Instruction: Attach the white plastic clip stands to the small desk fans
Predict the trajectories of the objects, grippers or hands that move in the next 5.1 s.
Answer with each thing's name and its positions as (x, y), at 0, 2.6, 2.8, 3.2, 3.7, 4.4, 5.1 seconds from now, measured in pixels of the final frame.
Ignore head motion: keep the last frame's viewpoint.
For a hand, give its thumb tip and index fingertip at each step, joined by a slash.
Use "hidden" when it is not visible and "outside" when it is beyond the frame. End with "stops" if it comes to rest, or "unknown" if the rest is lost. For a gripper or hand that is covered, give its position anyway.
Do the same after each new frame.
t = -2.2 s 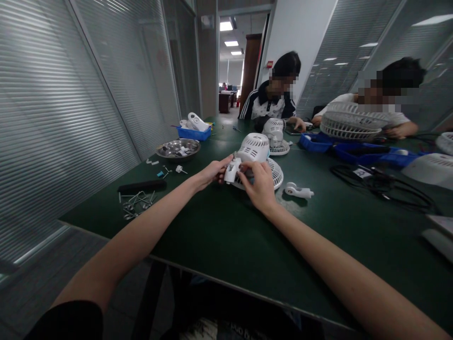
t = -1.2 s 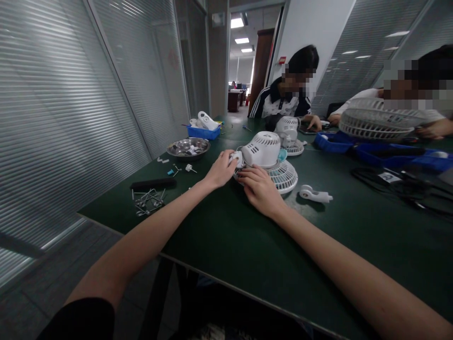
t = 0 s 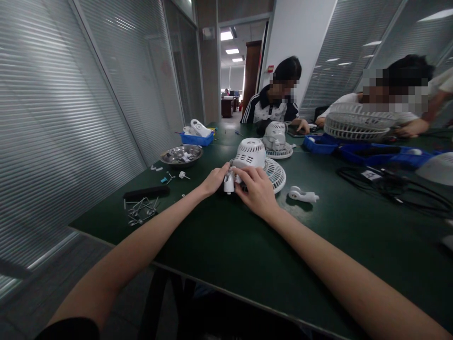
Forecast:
white desk fan head with clip stand: (253, 162) (246, 163) (246, 164) (246, 162) (249, 157) (243, 149) (239, 147)
white desk fan head: (276, 140) (276, 140) (276, 140) (276, 140) (275, 137) (275, 139) (290, 149)
white plastic clip stand: (303, 195) (303, 195) (303, 195) (296, 185) hidden hidden hidden
left hand: (229, 163)/(228, 181) (241, 182)/(239, 176) (243, 181)/(239, 181) (252, 180)/(248, 184) (276, 172)/(268, 183) (259, 163)/(254, 172) (256, 161)/(249, 168)
right hand: (238, 184)/(233, 170) (320, 276)/(295, 240) (291, 201)/(286, 186) (295, 182)/(291, 180) (283, 155)/(288, 145) (278, 149)/(283, 149) (299, 164)/(306, 165)

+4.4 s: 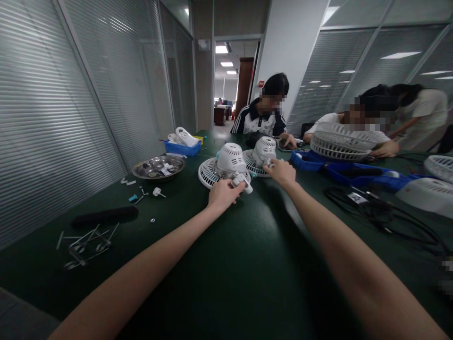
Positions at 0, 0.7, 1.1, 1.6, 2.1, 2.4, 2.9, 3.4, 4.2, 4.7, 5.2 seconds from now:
white desk fan head with clip stand: (227, 166) (224, 163) (225, 160) (225, 157) stops
white desk fan head: (263, 156) (278, 170) (278, 183) (276, 209) (281, 233) (288, 232) (299, 237) (302, 236) (276, 226) stops
white plastic clip stand: hidden hidden hidden (320, 255) (334, 305) (343, 303) (352, 315) (358, 323) (324, 321) outside (230, 295)
left hand: (245, 184)/(239, 192) (242, 181)/(234, 188) (233, 175)/(226, 179) (226, 167)/(221, 169) (225, 169)/(222, 166) (224, 169)/(223, 174) (237, 193)/(242, 189) (225, 198)/(228, 196) (225, 203)/(231, 201) (226, 194)/(235, 187) (217, 190)/(224, 185)
right hand: (266, 167)/(271, 166) (288, 186)/(294, 187) (296, 204)/(304, 208) (303, 247)/(307, 247) (302, 282)/(311, 290) (303, 277)/(313, 284) (298, 281)/(311, 286) (301, 288)/(295, 252) (299, 290)/(292, 260) outside/(198, 321) (225, 286)/(224, 257)

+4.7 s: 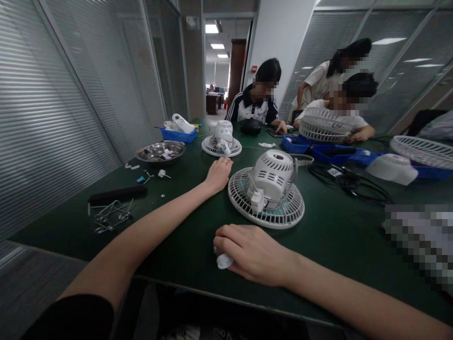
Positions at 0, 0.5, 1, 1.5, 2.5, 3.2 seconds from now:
white plastic clip stand: (224, 259) (237, 222) (244, 197) (237, 211) (241, 208) (249, 219)
bolt with teal knob: hidden hidden hidden (226, 200) (217, 188) (235, 199)
left hand: (226, 171)/(234, 166) (217, 170)/(223, 166) (226, 172)/(228, 168) (225, 208)/(233, 199) (226, 194)/(226, 187) (235, 208)/(238, 186)
right hand: (224, 263)/(215, 249) (232, 230)/(229, 213) (244, 198)/(242, 191) (234, 209)/(238, 197) (239, 204)/(240, 198) (243, 201)/(238, 216)

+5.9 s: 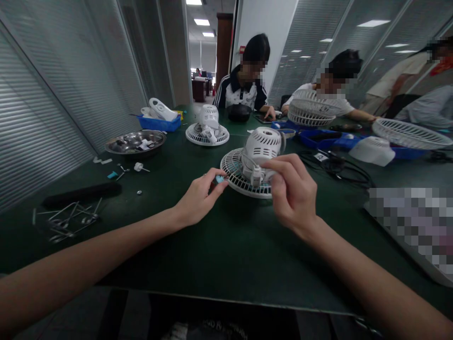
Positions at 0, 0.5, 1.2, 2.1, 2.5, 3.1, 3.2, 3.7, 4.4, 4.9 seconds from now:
bolt with teal knob: (220, 179) (224, 192) (218, 189) (205, 192) (205, 194) (206, 194) (206, 195) (205, 193) (207, 185) (209, 187)
left hand: (227, 184)/(228, 179) (228, 198)/(233, 192) (221, 194)/(225, 196) (211, 201)/(214, 201) (210, 201)/(213, 202) (215, 201)/(213, 203) (214, 201)/(212, 202) (213, 199)/(212, 202) (220, 189)/(220, 189) (222, 191)/(222, 191)
right hand: (274, 176)/(260, 170) (255, 175)/(268, 178) (263, 176)/(266, 180) (253, 178)/(259, 182) (255, 177)/(259, 181) (254, 179)/(260, 178) (260, 179)/(263, 178) (260, 183)/(263, 171) (251, 177)/(260, 168) (255, 175)/(264, 172)

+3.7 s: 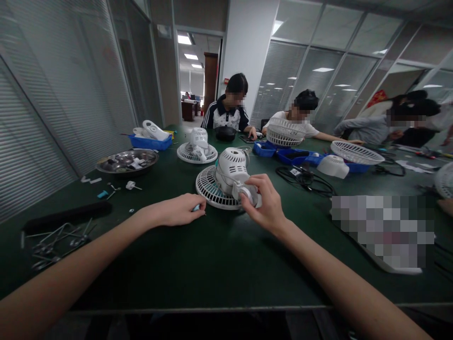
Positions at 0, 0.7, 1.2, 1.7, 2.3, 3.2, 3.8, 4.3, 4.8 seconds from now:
white plastic clip stand: (248, 195) (244, 191) (246, 189) (244, 191) (217, 198) (220, 199) stops
bolt with teal knob: (197, 208) (199, 200) (201, 202) (202, 197) (198, 193) (201, 202) (202, 208) (203, 197) (205, 194)
left hand: (205, 213)/(203, 215) (211, 202)/(210, 204) (213, 204)/(213, 205) (214, 199)/(214, 201) (210, 193)/(211, 195) (217, 196)/(217, 195) (213, 194)/(214, 201) (212, 197)/(215, 191) (213, 195)/(217, 191)
right hand: (244, 196)/(245, 186) (236, 191)/(243, 184) (239, 189)/(247, 186) (236, 192)/(246, 186) (223, 211)/(223, 191) (227, 205)/(226, 197) (219, 213)/(226, 193) stops

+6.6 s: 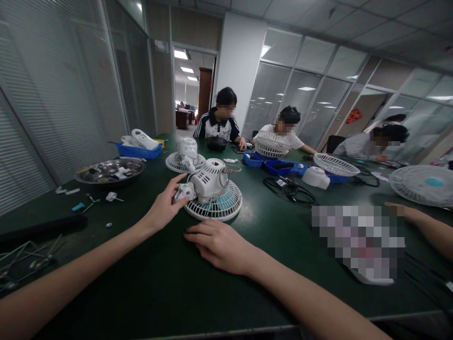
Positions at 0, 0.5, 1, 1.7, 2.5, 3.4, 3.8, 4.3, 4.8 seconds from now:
white desk fan head: (212, 187) (213, 189) (216, 190) (228, 196) (225, 197) stops
white plastic clip stand: (185, 192) (185, 195) (189, 199) (195, 204) (195, 203) (188, 197) (189, 199) (190, 197) (189, 202)
small metal nut: (186, 228) (195, 225) (203, 222) (203, 219) (204, 214) (208, 205) (210, 206) (212, 204) (215, 211)
left hand: (189, 197)/(187, 177) (188, 199)/(189, 181) (190, 207)/(192, 184) (199, 212)/(193, 184) (199, 214)/(197, 197) (189, 200)/(185, 191) (190, 201)/(193, 188) (189, 197)/(190, 189) (195, 215)/(195, 193)
right hand: (200, 250)/(183, 239) (202, 248)/(186, 249) (216, 225)/(202, 228) (207, 229)/(195, 234) (213, 219)/(205, 224) (215, 209)/(210, 211) (214, 208)/(212, 206) (218, 207)/(216, 204) (221, 216)/(214, 215)

